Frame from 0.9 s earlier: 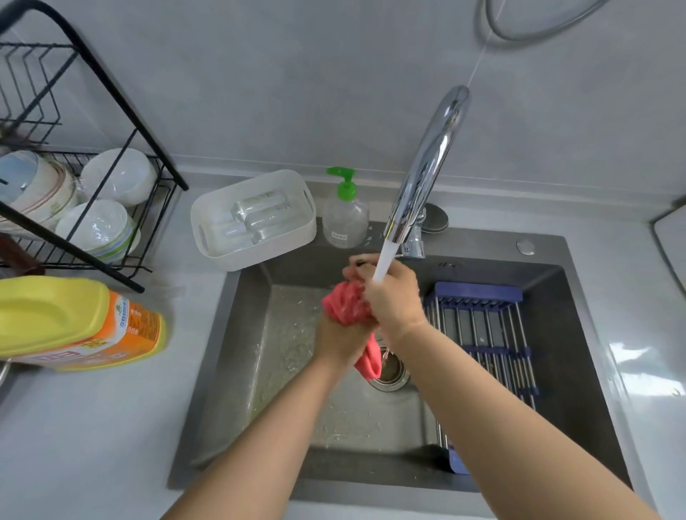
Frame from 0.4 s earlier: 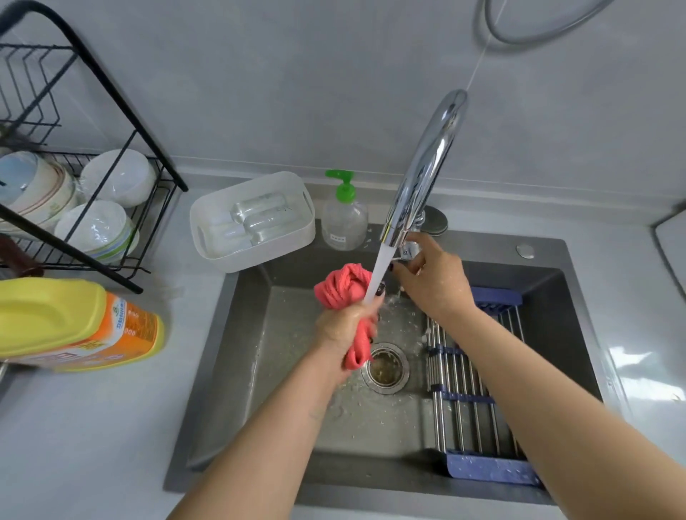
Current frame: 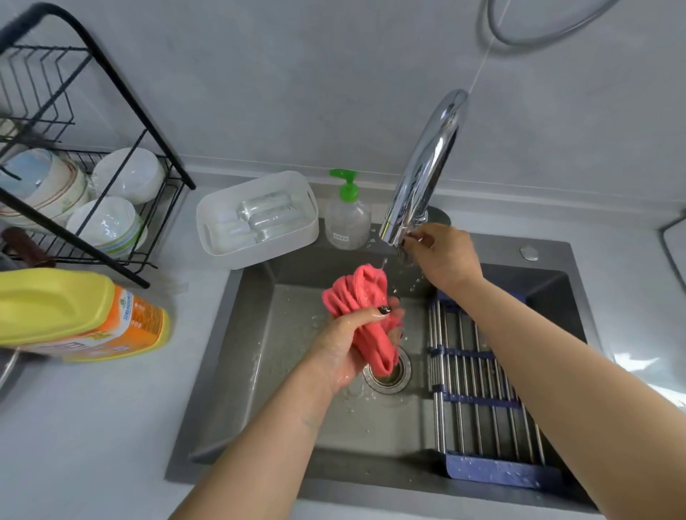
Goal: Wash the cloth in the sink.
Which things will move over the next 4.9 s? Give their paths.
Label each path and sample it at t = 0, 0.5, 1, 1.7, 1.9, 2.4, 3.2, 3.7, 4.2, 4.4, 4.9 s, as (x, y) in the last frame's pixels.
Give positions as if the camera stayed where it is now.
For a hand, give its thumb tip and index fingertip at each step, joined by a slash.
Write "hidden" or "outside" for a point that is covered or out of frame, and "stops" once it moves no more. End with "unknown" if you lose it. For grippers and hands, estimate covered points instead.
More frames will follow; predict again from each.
red cloth: (362, 311) (369, 384) (370, 393) (394, 363) (402, 353) (382, 353) (391, 387) (455, 438) (526, 397) (452, 406) (415, 409)
left hand: (389, 315)/(395, 299) (402, 384)/(405, 380) (404, 380)/(405, 388) (385, 363)/(385, 349) (387, 373)/(386, 338) (405, 376)/(383, 341) (386, 352)/(408, 326) (381, 328)/(394, 315) (477, 392)/(476, 366) (440, 340)/(462, 329) (360, 350)/(350, 303)
right hand: (405, 235)/(406, 237) (387, 361)/(361, 331) (410, 346)/(397, 336) (404, 378)/(402, 373) (402, 384)/(395, 340) (400, 356)/(393, 324) (440, 394)/(424, 291) (449, 351)/(466, 351) (625, 258)/(544, 278) (590, 349)/(489, 341) (450, 389)/(432, 377)

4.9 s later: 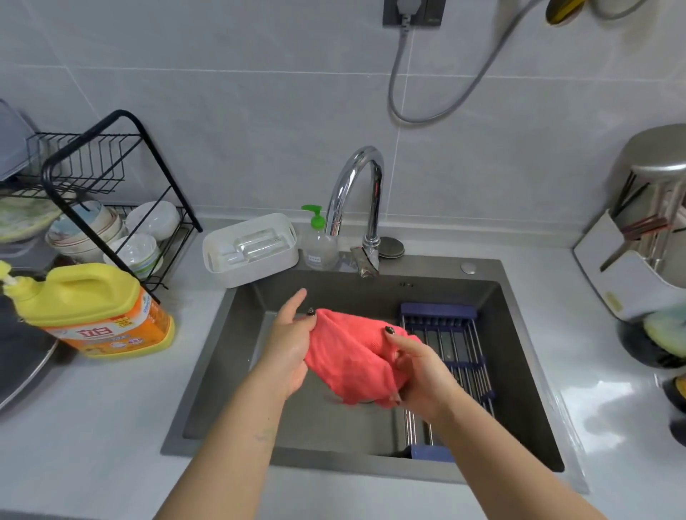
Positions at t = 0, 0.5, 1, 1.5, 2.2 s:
red cloth: (357, 357) (359, 342) (338, 355) outside (316, 513)
left hand: (316, 316)/(310, 285) (310, 346)/(312, 315) (295, 333)/(302, 333) (227, 489)/(227, 492) (264, 459)/(261, 464)
right hand: (376, 332)/(370, 336) (393, 326)/(404, 304) (394, 366)/(397, 358) outside (362, 474)/(367, 484)

